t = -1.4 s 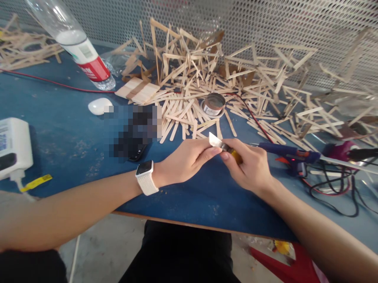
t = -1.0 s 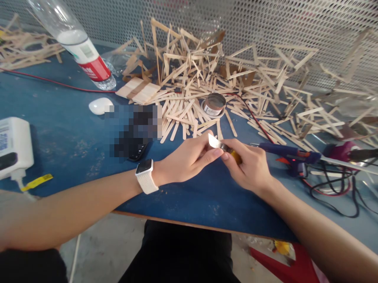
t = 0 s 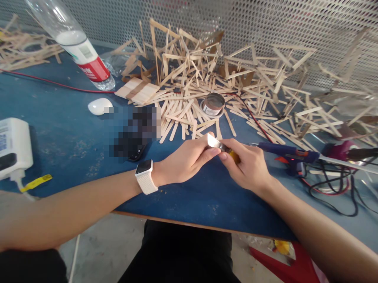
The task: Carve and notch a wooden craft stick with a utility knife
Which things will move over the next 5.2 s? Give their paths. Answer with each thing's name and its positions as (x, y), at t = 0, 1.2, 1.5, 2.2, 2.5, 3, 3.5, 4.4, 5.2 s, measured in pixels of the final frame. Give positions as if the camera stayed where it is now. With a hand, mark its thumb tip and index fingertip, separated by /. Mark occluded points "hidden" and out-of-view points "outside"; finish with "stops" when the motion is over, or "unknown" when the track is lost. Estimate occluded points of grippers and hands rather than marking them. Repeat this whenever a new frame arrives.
left hand: (224, 150)/(212, 157) (228, 159)/(207, 161) (229, 156)/(206, 164) (231, 160)/(207, 161) (232, 159)/(204, 161) (229, 154)/(203, 162) (221, 146)/(213, 154) (225, 150)/(211, 161) (225, 154)/(210, 161)
right hand: (218, 153)/(215, 148) (219, 157)/(214, 148) (219, 158)/(215, 148) (219, 156)/(215, 148) (220, 156)/(216, 147) (220, 152)/(217, 145) (223, 149)/(220, 144) (218, 154)/(220, 156) (216, 155)/(223, 160)

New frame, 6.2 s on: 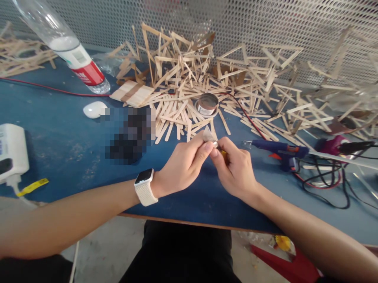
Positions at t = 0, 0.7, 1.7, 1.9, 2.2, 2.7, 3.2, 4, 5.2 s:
yellow utility knife: (221, 151) (223, 147) (222, 150) (222, 149) (221, 150) (222, 150) (224, 149) (224, 149) (218, 138)
left hand: (216, 143)/(207, 156) (220, 146)/(203, 153) (219, 147)/(207, 154) (219, 146)/(206, 151) (219, 149)/(205, 150) (215, 147)/(204, 152) (215, 144)/(201, 149) (214, 145)/(204, 150) (203, 157)/(204, 157)
right hand: (210, 150)/(219, 159) (214, 145)/(221, 156) (210, 150)/(218, 157) (211, 148)/(219, 157) (210, 149)/(216, 156) (209, 150)/(215, 156) (212, 148)/(217, 155) (212, 149)/(219, 157) (221, 141)/(214, 128)

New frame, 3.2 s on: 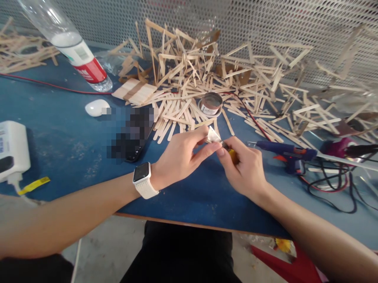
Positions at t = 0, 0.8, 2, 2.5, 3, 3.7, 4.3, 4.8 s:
yellow utility knife: (229, 150) (229, 150) (222, 139) (243, 126) (243, 133) (253, 108) (239, 113) (239, 113)
joined craft stick frame: hidden hidden hidden (207, 138) (211, 139) (207, 142) (214, 152) (215, 160)
left hand: (221, 145)/(206, 150) (220, 146)/(209, 150) (207, 157)/(208, 157) (185, 137)/(188, 127) (194, 142)/(200, 136) (192, 143)/(200, 142) (198, 140)/(200, 139) (198, 155)/(198, 156)
right hand: (216, 149)/(222, 156) (217, 150)/(224, 158) (225, 142)/(218, 128) (235, 131)/(228, 121) (232, 141)/(230, 114) (240, 120)/(245, 95) (220, 151)/(210, 143) (220, 151)/(214, 145)

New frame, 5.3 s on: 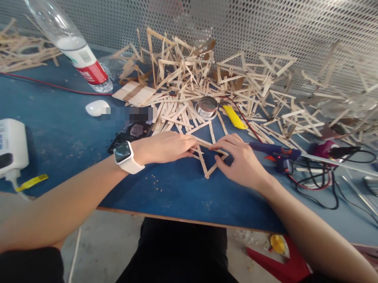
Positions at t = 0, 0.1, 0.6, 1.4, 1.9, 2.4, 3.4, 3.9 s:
wooden craft stick: hidden hidden hidden (213, 143) (214, 146) (214, 150) (219, 140) (221, 138)
left hand: (192, 155)/(189, 154) (192, 152)/(188, 152) (189, 148)/(186, 149) (208, 146)/(207, 145) (209, 147)/(211, 152) (210, 155)/(215, 157) (210, 144)/(215, 139) (210, 141)/(213, 139)
right hand: (217, 155)/(210, 152) (214, 158)/(207, 153) (209, 157)/(207, 154) (214, 149)/(220, 137) (214, 149)/(215, 146) (213, 150)/(215, 148) (228, 140)/(230, 140) (227, 141)/(233, 138)

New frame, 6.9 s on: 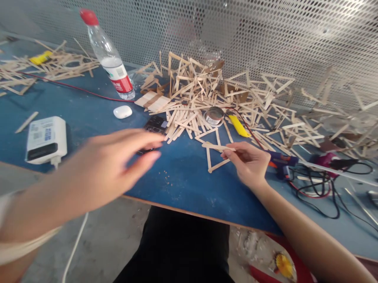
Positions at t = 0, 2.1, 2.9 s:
yellow utility knife: (237, 125) (233, 122) (244, 142)
wooden craft stick: (218, 147) (221, 150) (225, 152)
left hand: (153, 154)/(161, 140) (218, 152)/(213, 161) (222, 152)/(215, 165)
right hand: (226, 150)/(226, 147) (232, 127)/(234, 128) (223, 156)/(223, 145)

